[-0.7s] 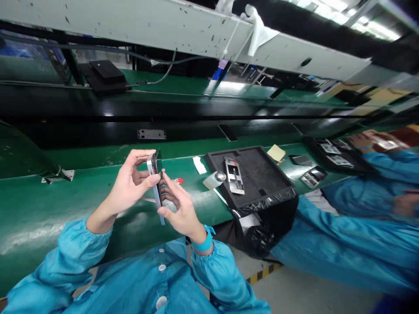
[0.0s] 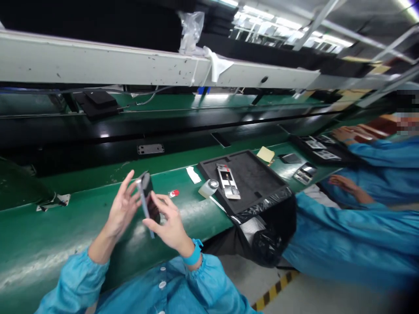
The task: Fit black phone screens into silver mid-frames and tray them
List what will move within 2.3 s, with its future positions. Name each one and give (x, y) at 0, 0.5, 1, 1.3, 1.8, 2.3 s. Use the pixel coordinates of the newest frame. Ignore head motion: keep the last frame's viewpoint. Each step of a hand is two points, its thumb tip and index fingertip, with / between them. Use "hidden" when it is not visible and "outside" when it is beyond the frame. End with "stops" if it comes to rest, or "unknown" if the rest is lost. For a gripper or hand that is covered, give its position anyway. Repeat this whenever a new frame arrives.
silver phone mid-frame: (145, 206) (156, 235) (171, 232) (162, 235) (149, 214) (145, 206)
black phone screen: (151, 201) (156, 235) (171, 232) (162, 235) (149, 214) (145, 206)
left hand: (127, 194)/(132, 170) (147, 195)/(162, 201) (168, 204)/(170, 206) (165, 199)/(168, 198) (122, 176)/(146, 176) (109, 173)/(137, 169)
right hand: (139, 223)/(145, 194) (172, 196)/(162, 217) (167, 205)/(173, 217) (181, 197)/(172, 219) (169, 239)/(166, 259) (152, 237)/(152, 248)

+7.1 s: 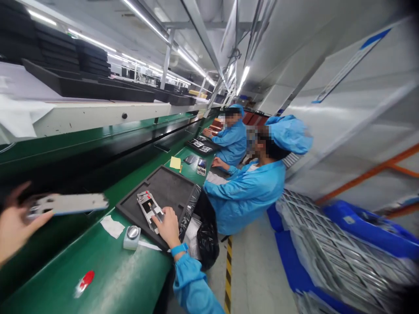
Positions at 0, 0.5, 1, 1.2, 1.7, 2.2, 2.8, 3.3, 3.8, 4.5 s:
black phone screen: (151, 210) (153, 210) (92, 274) outside outside outside outside outside outside (90, 312)
right hand: (155, 216)/(160, 214) (157, 213)/(164, 213) (105, 267)/(115, 265) outside outside outside (85, 285)/(92, 289) (85, 285)/(93, 289) (79, 307)/outside (113, 313)/outside

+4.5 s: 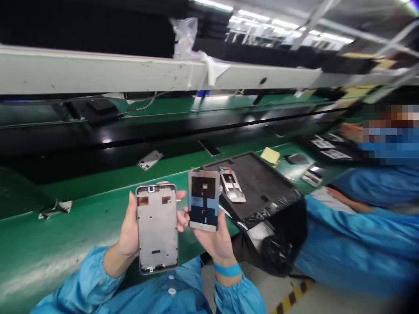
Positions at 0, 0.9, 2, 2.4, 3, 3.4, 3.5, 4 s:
silver phone mid-frame: (157, 228) (146, 204) (147, 203) (143, 202) (152, 204) (150, 205) (149, 207) (154, 231)
black phone screen: (204, 201) (187, 221) (171, 207) (168, 209) (159, 196) (153, 194) (154, 197) (154, 231)
left hand: (135, 186)/(182, 194) (121, 184)/(138, 166) (134, 195)/(140, 171) (129, 192)/(135, 170) (151, 192)/(149, 173) (148, 192)/(148, 171) (145, 185)/(148, 170) (142, 190)/(166, 195)
right hand: (219, 208)/(190, 205) (195, 253)/(186, 218) (176, 245)/(171, 205) (172, 246)/(167, 207) (159, 231)/(160, 193) (154, 231)/(153, 195) (148, 231)/(149, 200) (171, 191)/(151, 207)

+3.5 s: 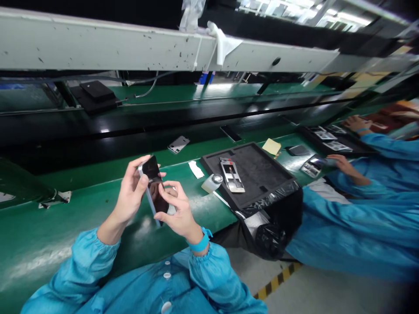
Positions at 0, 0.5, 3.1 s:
silver phone mid-frame: (151, 196) (157, 220) (161, 198)
black phone screen: (156, 186) (157, 220) (161, 198)
left hand: (147, 173)/(150, 158) (143, 179)/(168, 185) (150, 168)/(167, 176)
right hand: (150, 220)/(151, 189) (174, 180)/(153, 197) (188, 197)/(162, 184)

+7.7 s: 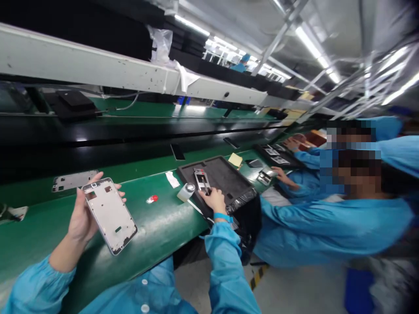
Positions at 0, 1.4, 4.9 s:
silver phone mid-frame: (110, 215) (134, 222) (118, 227)
black phone screen: (202, 181) (133, 196) (129, 196)
clear film with red tab: (153, 199) hidden (240, 222)
left hand: (84, 184)/(104, 173) (125, 227)/(136, 201) (108, 197)/(126, 194)
right hand: (209, 183)/(215, 180) (146, 199)/(141, 185) (247, 212)/(243, 211)

